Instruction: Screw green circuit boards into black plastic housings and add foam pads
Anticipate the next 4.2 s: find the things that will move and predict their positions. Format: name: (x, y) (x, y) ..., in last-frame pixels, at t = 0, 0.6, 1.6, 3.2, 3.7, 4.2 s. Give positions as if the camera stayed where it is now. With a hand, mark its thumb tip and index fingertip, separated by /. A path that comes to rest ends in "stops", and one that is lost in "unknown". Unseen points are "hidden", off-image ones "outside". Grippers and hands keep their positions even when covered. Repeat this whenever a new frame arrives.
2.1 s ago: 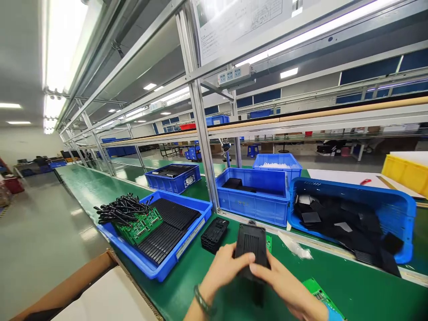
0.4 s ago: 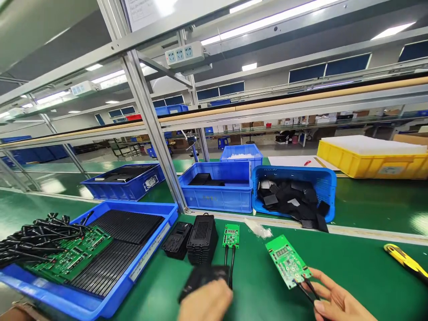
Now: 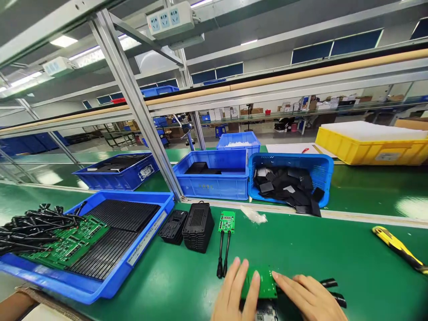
green circuit board with cables: (259, 283) (262, 309) (262, 309) (262, 306) (251, 308) (250, 307)
black plastic housing: (265, 311) (264, 318) (264, 318) (265, 315) (255, 314) (256, 312)
yellow and black screwdriver: (403, 251) (403, 251) (403, 251) (403, 251) (368, 242) (343, 237)
left hand: (262, 314)/(259, 276) outside/(268, 298) outside/(268, 301) outside/(273, 309) outside/(271, 312) outside/(271, 320)
right hand: (292, 304)/(278, 278) outside (279, 299)/(281, 311) (284, 317)/(277, 319) unknown

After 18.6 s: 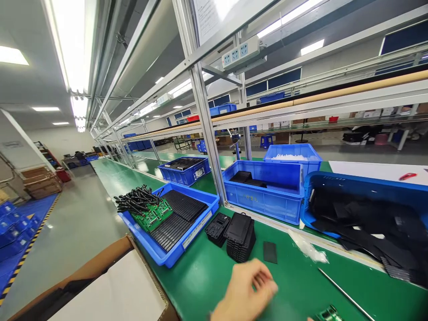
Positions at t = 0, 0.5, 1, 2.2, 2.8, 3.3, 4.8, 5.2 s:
black plastic housing: (217, 225) (215, 233) hidden outside outside outside outside outside
yellow and black screwdriver: (348, 296) (348, 296) (348, 296) (348, 296) (348, 296) (348, 296) (348, 296) (362, 314)
left hand: (263, 281)/(265, 275) (207, 242)/(212, 236) unknown

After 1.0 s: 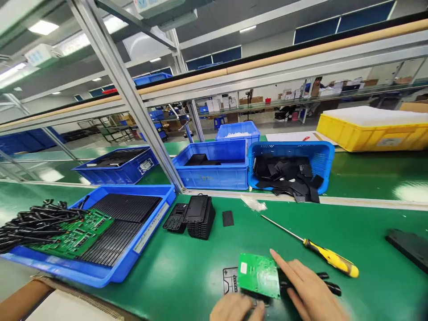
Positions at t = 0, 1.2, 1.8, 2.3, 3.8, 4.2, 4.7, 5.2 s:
green circuit board with cables: (259, 275) (252, 284) (253, 286) (254, 285) (242, 285) (244, 285) (242, 284) (246, 282)
black plastic housing: hidden (254, 288) (255, 289) (256, 290) (241, 286) (243, 288) (240, 287) (244, 285)
yellow and black screwdriver: (310, 244) (310, 244) (310, 244) (310, 244) (310, 244) (299, 238) (306, 289) (265, 287)
right hand: (295, 280)/(273, 252) (268, 287)/(269, 293) (265, 276)/(271, 285) (271, 293)/(265, 287) (258, 298)/(254, 287) (299, 254)/(296, 243) (275, 282)/(281, 285) (240, 288)/(240, 290)

